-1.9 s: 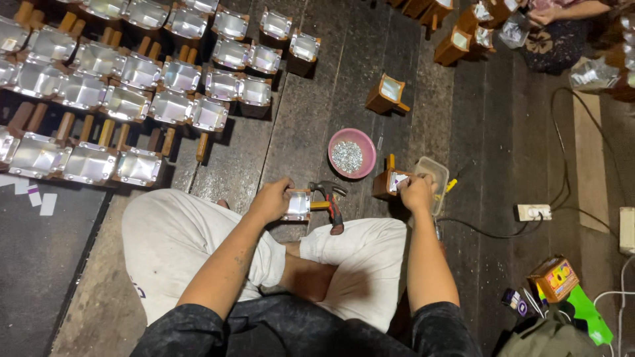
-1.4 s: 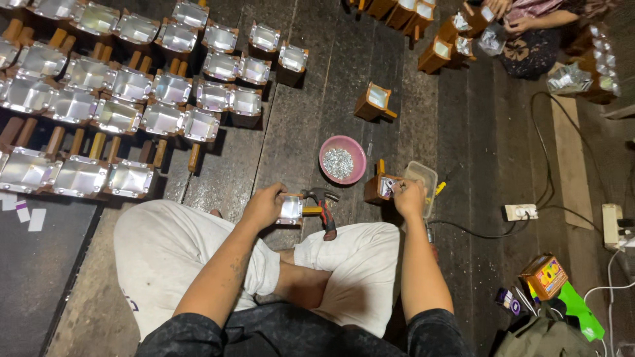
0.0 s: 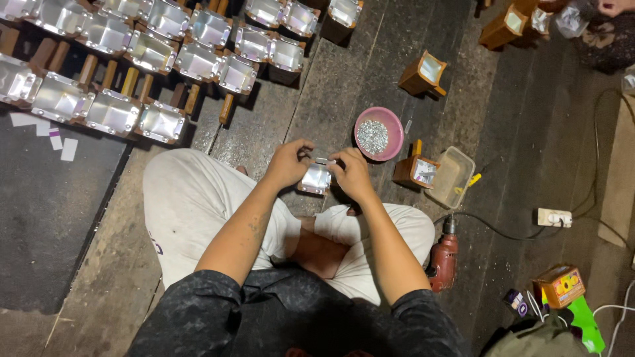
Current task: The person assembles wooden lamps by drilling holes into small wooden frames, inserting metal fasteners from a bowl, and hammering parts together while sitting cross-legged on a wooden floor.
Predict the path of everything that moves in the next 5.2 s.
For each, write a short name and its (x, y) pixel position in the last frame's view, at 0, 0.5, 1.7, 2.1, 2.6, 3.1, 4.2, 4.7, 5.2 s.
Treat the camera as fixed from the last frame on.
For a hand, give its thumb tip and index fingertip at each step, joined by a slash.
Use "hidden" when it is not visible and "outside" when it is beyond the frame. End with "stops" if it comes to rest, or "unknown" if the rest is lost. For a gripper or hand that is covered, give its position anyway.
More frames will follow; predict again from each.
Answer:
red electric drill: (444, 259) (444, 259) (444, 259) (444, 259) (444, 259) (444, 259) (463, 263) (496, 241) (405, 187)
left hand: (307, 160)/(314, 148) (313, 167)/(321, 157) (311, 167)/(316, 158) (318, 168)/(323, 158) stops
right hand: (328, 165)/(330, 159) (323, 169)/(324, 162) (325, 165)/(324, 163) (323, 165)/(324, 163) (326, 165)/(325, 162) (372, 180)/(380, 180) (465, 279)/(461, 270) (485, 268)/(512, 245) (419, 217)/(446, 181)

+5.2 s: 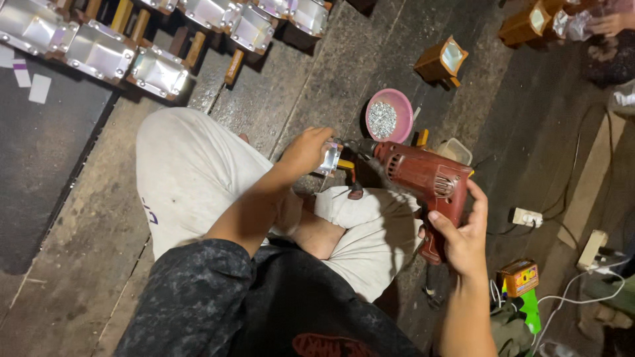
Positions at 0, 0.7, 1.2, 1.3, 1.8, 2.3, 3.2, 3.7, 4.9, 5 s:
red electric drill: (429, 182) (398, 162) (396, 160) (394, 159) (383, 142) (375, 138) (371, 138) (416, 156) (426, 261) (424, 260)
right hand: (434, 213)/(466, 181) (414, 197)/(440, 158) (413, 194)/(439, 156) (412, 193)/(438, 155) (405, 181)/(423, 140) (403, 181)/(420, 138) (401, 180)/(417, 138) (436, 196)/(463, 154) (419, 275)/(410, 265) (412, 273)/(407, 273)

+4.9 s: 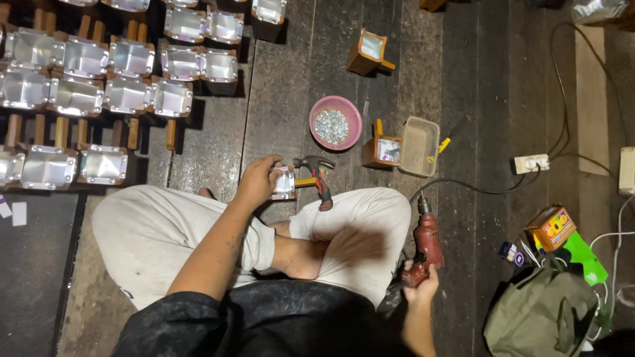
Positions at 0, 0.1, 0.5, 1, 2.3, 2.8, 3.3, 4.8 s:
red and black claw hammer: (320, 180) (320, 180) (320, 180) (320, 180) (320, 180) (320, 180) (320, 180) (301, 178)
left hand: (278, 172)/(281, 160) (278, 173)/(281, 160) (281, 172)/(283, 159) (280, 171)/(283, 161) (281, 170)/(284, 162) (279, 172)/(276, 164) (277, 175)/(273, 167) (275, 175)/(272, 168)
right hand: (432, 263)/(420, 256) (425, 263)/(420, 265) (395, 173)/(402, 169) (338, 139)/(334, 133) (291, 168)/(292, 160) (290, 168)/(293, 157) (291, 168)/(296, 157) (309, 196)/(304, 177)

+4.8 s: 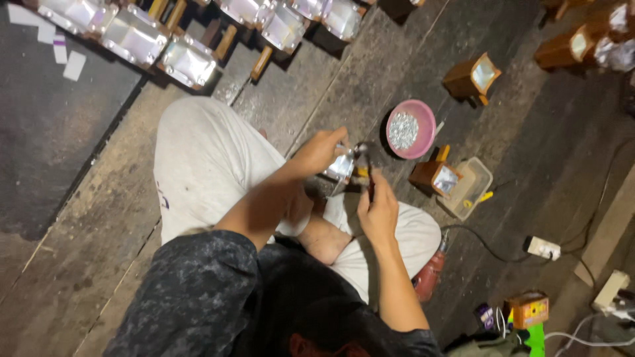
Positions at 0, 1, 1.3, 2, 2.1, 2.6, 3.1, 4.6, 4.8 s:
red electric drill: (430, 274) (430, 274) (430, 274) (430, 274) (430, 274) (430, 274) (432, 278) (415, 185) (412, 181)
red and black claw hammer: (370, 171) (407, 185) (393, 179) (385, 196) stops
left hand: (343, 153)/(344, 146) (342, 154)/(345, 142) (350, 152)/(352, 143) (335, 151)/(354, 138) (336, 149)/(355, 137) (333, 151)/(357, 137) (331, 146)/(350, 130) (337, 155)/(344, 133) (338, 155)/(344, 134)
right hand: (367, 190)/(373, 171) (390, 198)/(411, 177) (384, 187)/(391, 174) (395, 201)/(404, 191) (410, 219)/(419, 209) (421, 294)/(419, 295) (428, 285)/(421, 278) (430, 216)/(458, 175) (425, 211)/(450, 170)

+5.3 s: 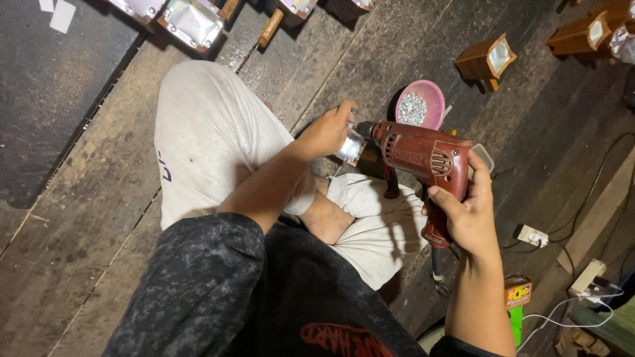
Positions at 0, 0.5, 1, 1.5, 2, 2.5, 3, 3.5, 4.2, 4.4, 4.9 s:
red electric drill: (427, 158) (423, 157) (414, 145) (405, 136) (407, 135) (403, 135) (605, 226) (549, 265) (463, 166) (450, 166) (434, 167)
left hand: (347, 131)/(354, 112) (346, 130)/(353, 113) (342, 129)/(356, 112) (344, 127)/(357, 112) (343, 127)/(356, 113) (342, 129)/(356, 114) (341, 134)/(351, 122) (338, 133)/(349, 122) (341, 135)/(350, 123) stops
right hand: (438, 191)/(465, 151) (431, 190)/(461, 149) (428, 181)/(452, 136) (425, 179)/(446, 130) (427, 179)/(448, 131) (423, 178)/(444, 130) (528, 254)/(606, 214) (494, 267)/(542, 255) (431, 203)/(466, 171) (426, 201)/(460, 169) (424, 202)/(458, 170)

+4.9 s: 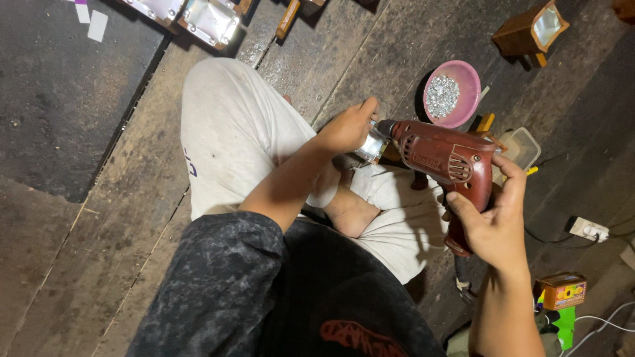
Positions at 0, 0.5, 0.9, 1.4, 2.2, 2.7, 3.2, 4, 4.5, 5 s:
right hand: (452, 195)/(491, 159) (451, 194)/(490, 158) (451, 194)/(488, 157) (451, 194)/(489, 158) (454, 192)/(493, 158) (454, 190)/(487, 153) (461, 196)/(504, 152) (457, 190)/(496, 153) stops

